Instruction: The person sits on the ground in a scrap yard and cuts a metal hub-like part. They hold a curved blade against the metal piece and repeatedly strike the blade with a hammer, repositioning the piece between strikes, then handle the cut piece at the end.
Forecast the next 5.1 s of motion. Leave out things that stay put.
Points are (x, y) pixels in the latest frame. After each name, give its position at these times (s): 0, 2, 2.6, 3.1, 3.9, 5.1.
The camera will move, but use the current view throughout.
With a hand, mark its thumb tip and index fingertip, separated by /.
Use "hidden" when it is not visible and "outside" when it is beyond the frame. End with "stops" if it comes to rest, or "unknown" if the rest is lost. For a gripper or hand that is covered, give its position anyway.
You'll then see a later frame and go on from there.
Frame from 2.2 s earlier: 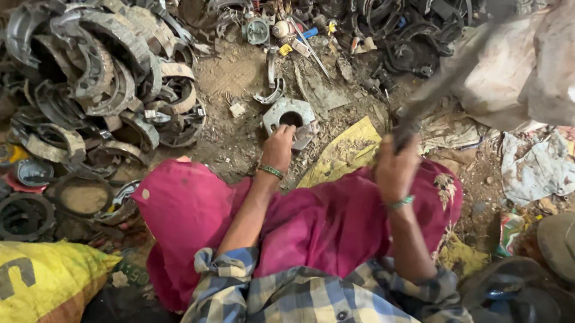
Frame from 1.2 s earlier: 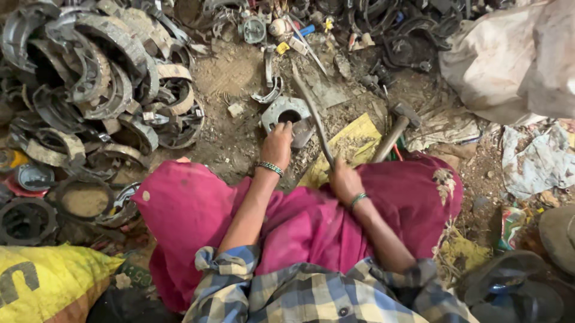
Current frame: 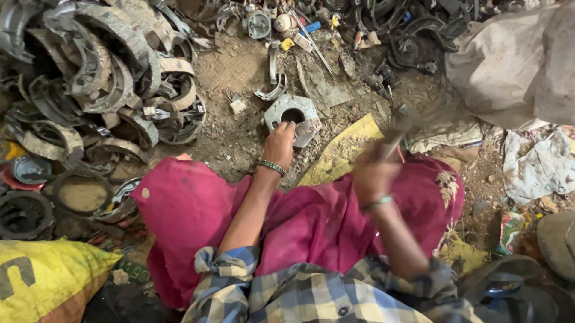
long curved metal blade: (418, 126) (326, 127) (414, 117) (521, 128) (432, 117) (539, 138)
right hand: (366, 150)/(370, 145) (348, 154)/(350, 152) (363, 146)/(368, 144) (436, 133)/(443, 128) (371, 143)/(373, 145) (465, 129)/(462, 124)

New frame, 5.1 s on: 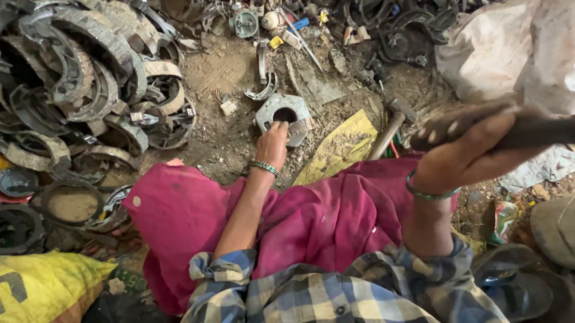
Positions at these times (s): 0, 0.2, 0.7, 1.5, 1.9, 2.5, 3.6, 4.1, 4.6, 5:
long curved metal blade: (530, 133) (310, 114) (514, 141) (320, 130) (507, 111) (475, 79) (333, 111) (329, 119) (327, 120) (324, 115)
left hand: (285, 137)/(285, 127) (286, 135)/(286, 126) (285, 136)/(285, 131) (285, 135)/(286, 131) (286, 137)/(286, 132) (286, 137)/(287, 130) (278, 131)/(279, 123) (288, 139)/(282, 113) (297, 138)/(293, 118) (303, 128)/(299, 121)
right hand: (456, 125)/(454, 120) (338, 155)/(343, 149) (419, 126)/(426, 121) (335, 154)/(345, 144) (426, 126)/(436, 122) (398, 127)/(409, 119) (332, 159)/(341, 152) (325, 154)/(333, 154) (318, 162)/(328, 157) (313, 163)/(325, 159)

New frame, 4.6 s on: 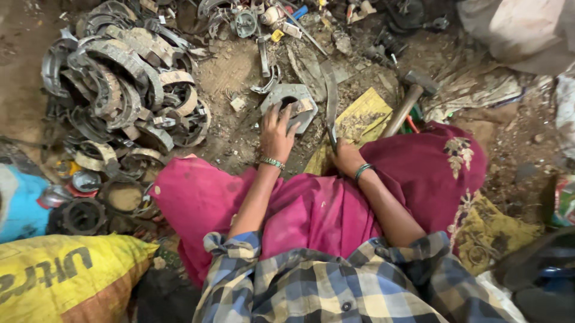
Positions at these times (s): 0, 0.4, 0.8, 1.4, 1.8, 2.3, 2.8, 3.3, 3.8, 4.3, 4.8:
long curved metal blade: (332, 103) (330, 99) (328, 103) (330, 100) (330, 101) (331, 101) (333, 103) (325, 82) (310, 93) stops
curved metal brake shoe: (296, 109) (298, 107) (311, 132) (312, 135) (309, 134) (310, 115) (303, 116) (305, 113) stops
left hand: (298, 124)/(290, 104) (301, 113)/(296, 107) (307, 128)/(299, 101) (306, 147)/(306, 141) (298, 147)/(299, 147) (305, 131)/(302, 124) (297, 135)/(295, 122) (307, 132)/(304, 123) stops
right hand: (326, 147)/(337, 141) (323, 148)/(336, 143) (325, 154)/(335, 146) (328, 148)/(335, 145) (327, 148)/(334, 144) (324, 147)/(334, 143) (331, 133)/(330, 139) (326, 143)/(335, 139) stops

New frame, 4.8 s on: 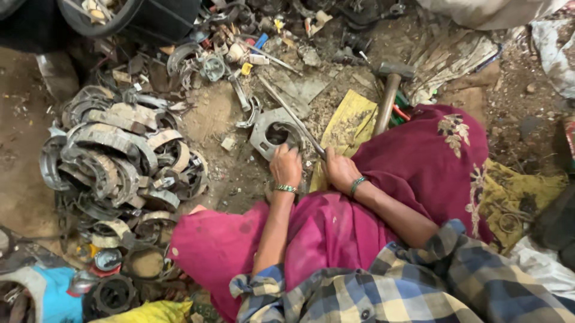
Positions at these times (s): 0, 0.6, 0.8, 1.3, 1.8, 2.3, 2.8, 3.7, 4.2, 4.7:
long curved metal blade: (292, 117) (291, 118) (299, 108) (302, 117) (297, 107) (302, 100) (307, 107) (292, 113) (292, 125) (299, 112)
left hand: (298, 154)/(297, 147) (299, 156)/(295, 144) (297, 154)/(294, 139) (294, 156)/(294, 150) (295, 151)/(295, 150) (294, 155)/(294, 146) (292, 154)/(293, 148) (285, 154)/(287, 147) (283, 152)/(285, 143) (286, 145)/(284, 136)

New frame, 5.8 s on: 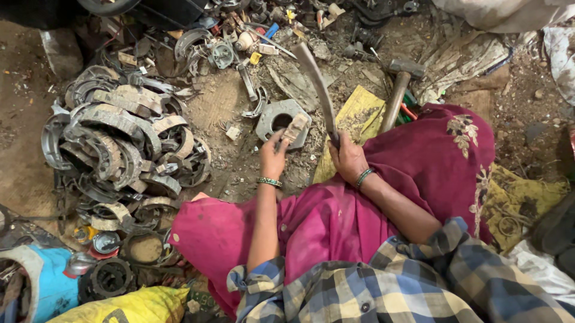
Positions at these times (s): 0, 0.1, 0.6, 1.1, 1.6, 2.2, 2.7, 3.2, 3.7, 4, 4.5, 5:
long curved metal blade: (321, 90) (310, 100) (295, 114) (297, 114) (300, 106) (311, 108) (296, 108) (302, 94) (316, 108) stops
curved metal brake shoe: (293, 131) (291, 131) (289, 133) (288, 130) (294, 131) (295, 132) (293, 134) (294, 131) (300, 131) (301, 135) (298, 134) (279, 131)
left hand: (288, 139)/(286, 129) (283, 139)/(282, 131) (280, 135)/(280, 129) (288, 143)/(278, 126) (285, 143)/(282, 126) (287, 146)/(284, 128) (285, 143)/(283, 127) (285, 145)/(283, 128) (294, 149)/(293, 123) (298, 151)/(302, 128) (303, 141)/(297, 128) (279, 127)/(278, 127)

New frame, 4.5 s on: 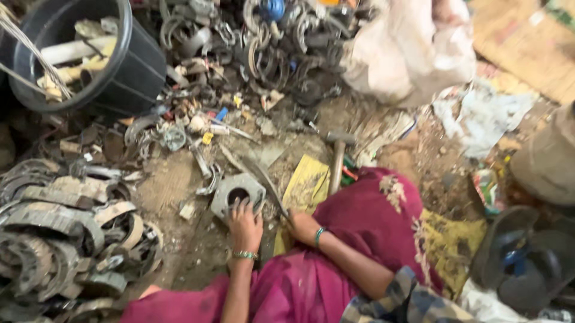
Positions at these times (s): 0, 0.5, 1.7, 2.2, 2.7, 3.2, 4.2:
long curved metal blade: (268, 184) (267, 183) (266, 186) (264, 184) (264, 166) (378, 143) (275, 172)
curved metal brake shoe: (254, 206) (235, 206) (236, 206) (241, 205) (247, 206) (249, 206) (253, 209)
left hand: (260, 212)/(252, 201) (234, 202)/(233, 201) (233, 207)/(231, 204) (238, 209)/(236, 204) (242, 211)/(241, 206) (246, 208)/(244, 204) (252, 209)/(249, 205)
right hand: (282, 219)/(287, 213) (283, 220)/(287, 213) (282, 222)/(288, 211) (285, 223)/(288, 213) (297, 228)/(298, 213) (305, 219)/(311, 207) (302, 225)/(307, 213)

